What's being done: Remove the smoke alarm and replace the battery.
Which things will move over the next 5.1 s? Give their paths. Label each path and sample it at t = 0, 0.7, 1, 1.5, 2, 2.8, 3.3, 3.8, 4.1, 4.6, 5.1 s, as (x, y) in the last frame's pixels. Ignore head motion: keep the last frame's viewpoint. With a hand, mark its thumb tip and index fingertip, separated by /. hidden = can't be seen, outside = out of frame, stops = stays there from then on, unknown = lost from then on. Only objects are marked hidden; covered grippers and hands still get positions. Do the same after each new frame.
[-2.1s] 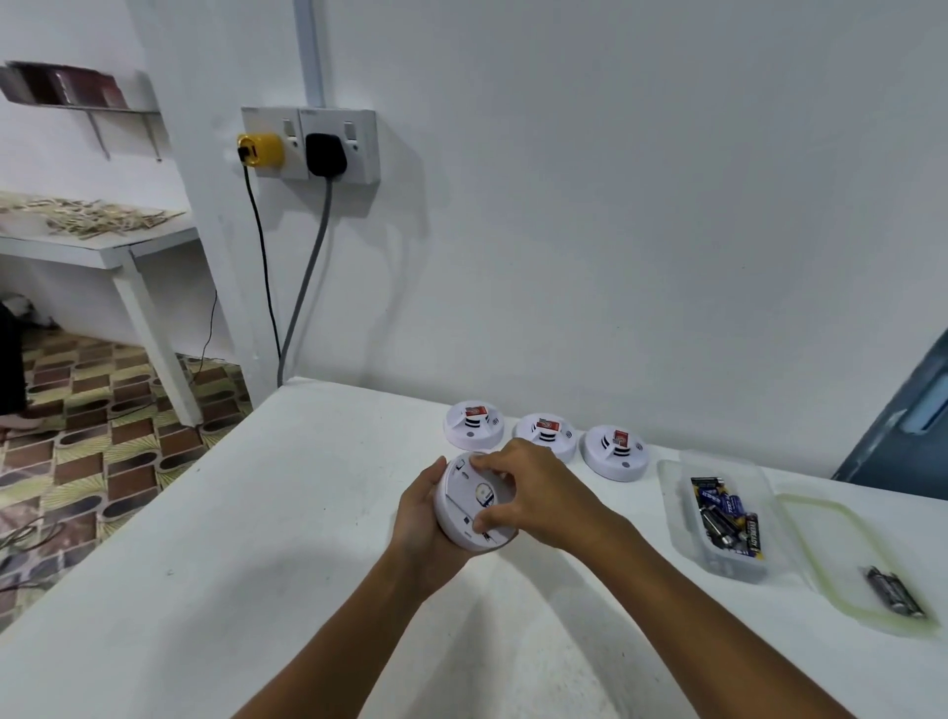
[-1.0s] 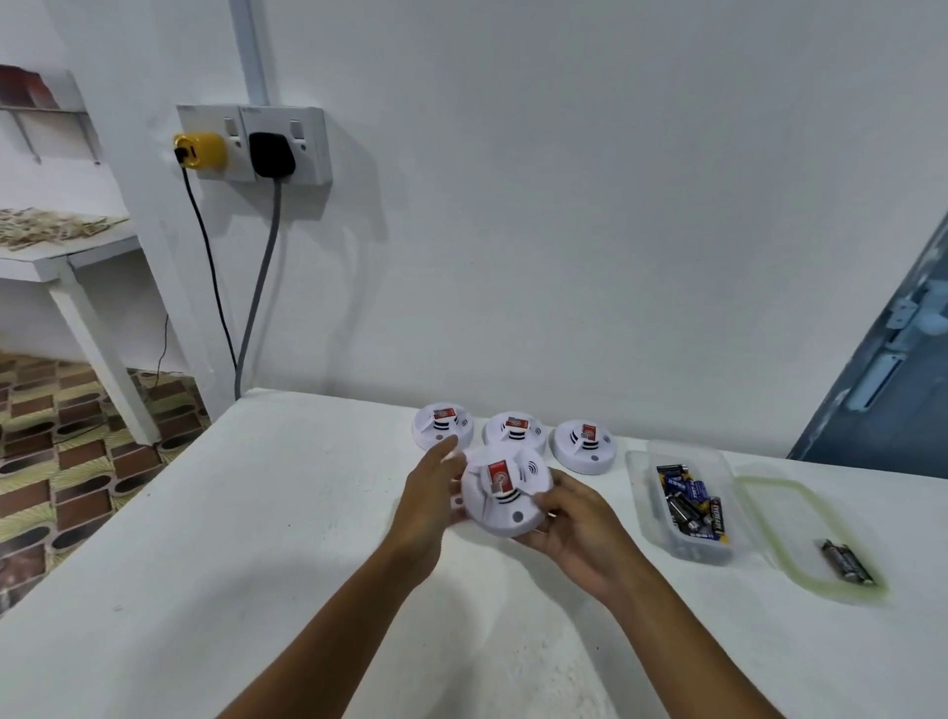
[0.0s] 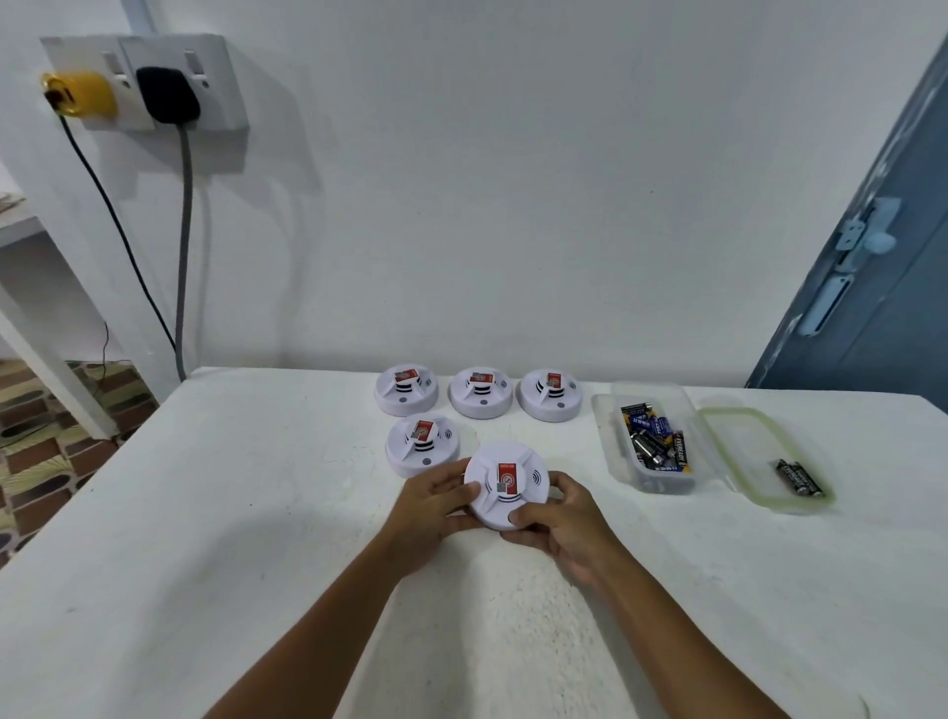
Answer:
right hand: (507, 521)/(516, 484) (507, 523)/(516, 483) (506, 523)/(517, 483) (540, 479)/(514, 477) (540, 478)/(513, 476) (541, 478)/(513, 474) (540, 477)/(512, 475) (540, 479)/(514, 475) (541, 479)/(514, 476) (542, 478)/(515, 474) (514, 501)/(533, 458)

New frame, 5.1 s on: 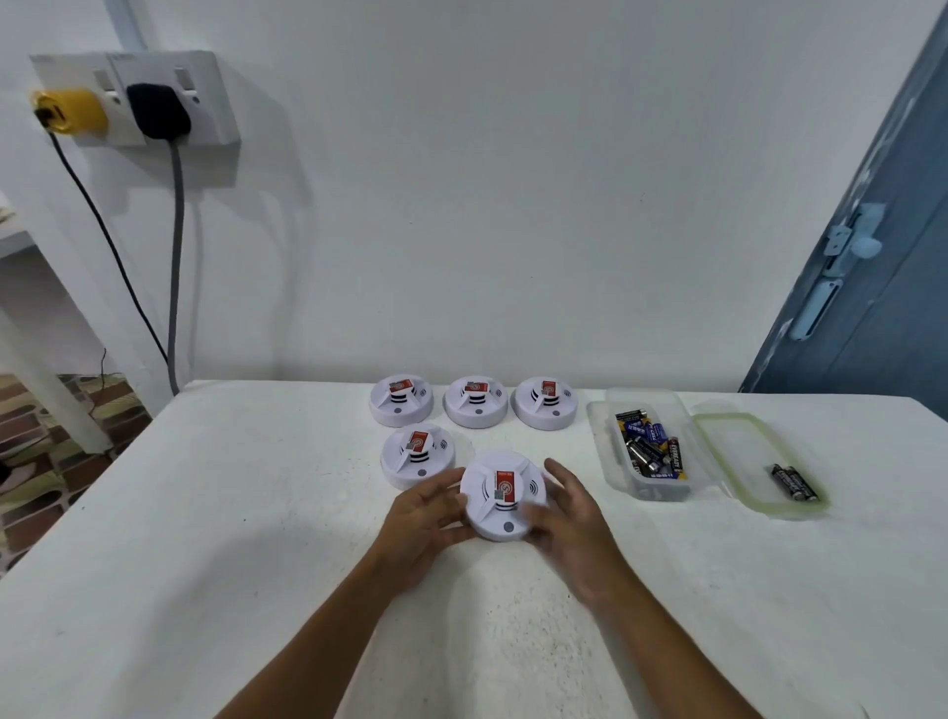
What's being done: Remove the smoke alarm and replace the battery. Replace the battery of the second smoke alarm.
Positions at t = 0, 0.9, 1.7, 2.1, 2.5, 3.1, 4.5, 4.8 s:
white round smoke alarm: (502, 494) (512, 455) stops
white round smoke alarm: (418, 454) (421, 453) (411, 431) (407, 422) (417, 432) (338, 434) (736, 399) (744, 397)
white mounting plate: hidden hidden hidden (412, 419) (424, 429) (423, 509) (461, 524) (461, 524)
black AA battery: hidden hidden hidden hidden hidden (361, 443) (361, 443) (692, 428)
left hand: (465, 496)/(473, 475) (447, 482)/(410, 432) (405, 414)/(415, 411) (377, 381)/(432, 381) (394, 391)/(436, 387) (313, 398)/(354, 407) (707, 370)/(740, 373) (711, 368)/(748, 372)
right hand: (510, 512)/(529, 468) (492, 488)/(528, 436) (495, 454)/(492, 436) (401, 453)/(420, 381) (423, 464)/(425, 387) (430, 548)/(440, 496) (769, 410)/(765, 398) (761, 410)/(767, 400)

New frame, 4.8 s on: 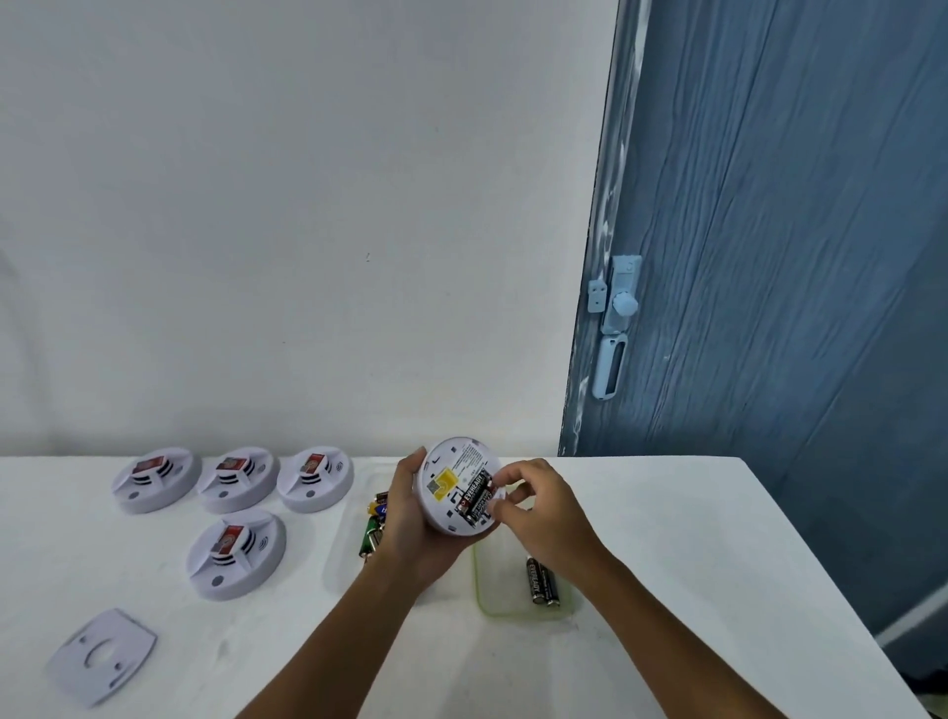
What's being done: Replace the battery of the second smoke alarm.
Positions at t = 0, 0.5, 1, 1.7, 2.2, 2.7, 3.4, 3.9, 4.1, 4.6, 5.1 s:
white round smoke alarm: (461, 486) (461, 482) (444, 480) (439, 474) (438, 472) (439, 474) (399, 478) (313, 497) (306, 501) (300, 502) (303, 486)
black AA battery: (480, 503) (488, 492) (514, 535) hidden hidden hidden (504, 542) stops
black AA battery: (471, 494) (471, 494) (471, 494) (449, 484) (449, 484) (458, 489) (521, 506) (524, 531) stops
black AA battery: hidden hidden hidden hidden hidden hidden hidden hidden hidden (301, 532) (274, 507)
left hand: (430, 451)/(477, 454) (431, 449)/(475, 454) (414, 447)/(458, 447) (408, 443)/(462, 445) (409, 440)/(462, 447) (409, 438)/(462, 447) (366, 443)/(416, 447) (278, 465)/(335, 461) (263, 471)/(324, 465) (258, 478)/(320, 468) (262, 455)/(325, 449)
right hand: (487, 500)/(492, 487) (488, 487)/(504, 481) (508, 523)/(510, 513) (448, 491)/(453, 468) (458, 485)/(453, 480) (463, 492)/(448, 481) (509, 510)/(510, 513) (415, 518)/(394, 524) (392, 533)/(381, 532) (377, 530)/(373, 516) (387, 501)/(380, 472)

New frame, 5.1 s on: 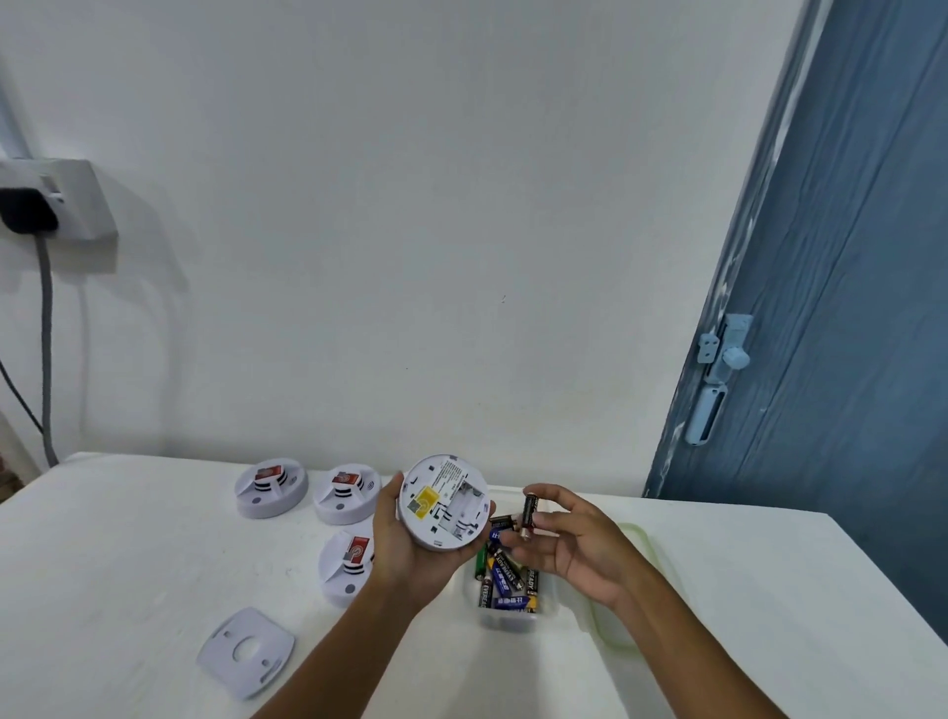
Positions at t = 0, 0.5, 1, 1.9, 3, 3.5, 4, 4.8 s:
white round smoke alarm: (444, 503) (453, 498) (455, 492) (433, 506) (442, 505) (461, 499) (483, 500) (487, 509)
black AA battery: (529, 513) (485, 513) (474, 510) (465, 503) stops
black AA battery: hidden hidden hidden hidden (492, 504) (482, 524) (499, 516) (275, 583)
left hand: (412, 471)/(461, 470) (425, 466)/(471, 468) (428, 460)/(475, 462) (401, 477)/(442, 477) (416, 472)/(458, 474) (434, 464)/(485, 473) (453, 465)/(504, 472) (456, 471)/(508, 481)
right hand: (527, 524)/(518, 496) (486, 490)/(490, 486) (485, 482)/(481, 477) (495, 561)/(493, 558) (493, 506)/(498, 500) (462, 538)/(466, 518) (473, 543)/(516, 476) (504, 500)/(495, 493)

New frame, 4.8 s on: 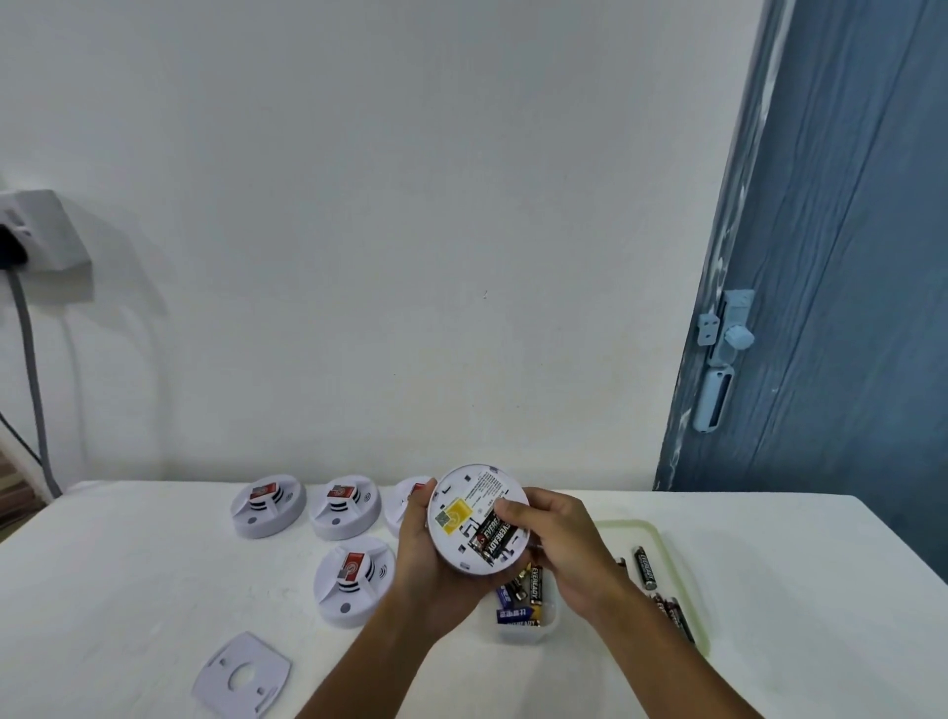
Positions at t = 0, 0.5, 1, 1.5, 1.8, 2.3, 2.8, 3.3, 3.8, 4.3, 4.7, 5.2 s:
white round smoke alarm: (477, 519) (461, 529) (222, 578) (92, 652) (104, 652) (134, 652) (149, 646) (140, 651) (117, 661) (105, 664) (164, 634) (213, 635)
white mounting plate: (241, 678) (241, 678) (241, 678) (216, 674) (216, 646) (76, 663) (74, 663) (96, 657) (107, 655) (115, 651) hidden hidden
left hand: (442, 481)/(498, 487) (424, 494)/(483, 496) (181, 546)/(246, 538) (28, 638)/(153, 602) (48, 617)/(156, 604) (73, 618)/(178, 595) (93, 613)/(184, 594) (81, 610)/(186, 589) (76, 606)/(174, 601) (35, 640)/(182, 600) (122, 573)/(207, 565) (172, 648)/(193, 611)
right hand: (494, 508)/(485, 501) (487, 528)/(474, 509) (314, 578)/(310, 565) (219, 712)/(242, 678) (195, 692)/(250, 598) (84, 689)/(90, 649) (75, 699)/(74, 652) (84, 696)/(113, 619) (86, 694)/(133, 617) (91, 688)/(143, 614) (156, 611)/(162, 611) (206, 669)/(227, 626)

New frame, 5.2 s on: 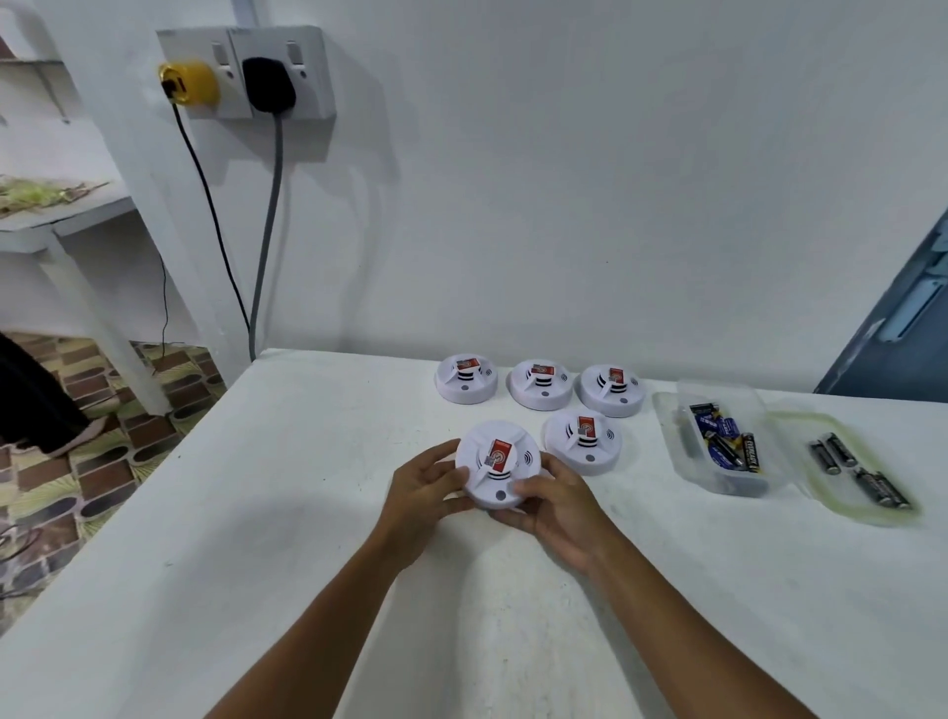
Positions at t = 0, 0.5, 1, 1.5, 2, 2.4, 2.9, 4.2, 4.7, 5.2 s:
right hand: (506, 487)/(501, 460) (493, 502)/(506, 466) (494, 504)/(505, 465) (494, 503)/(505, 464) (528, 469)/(505, 464) stops

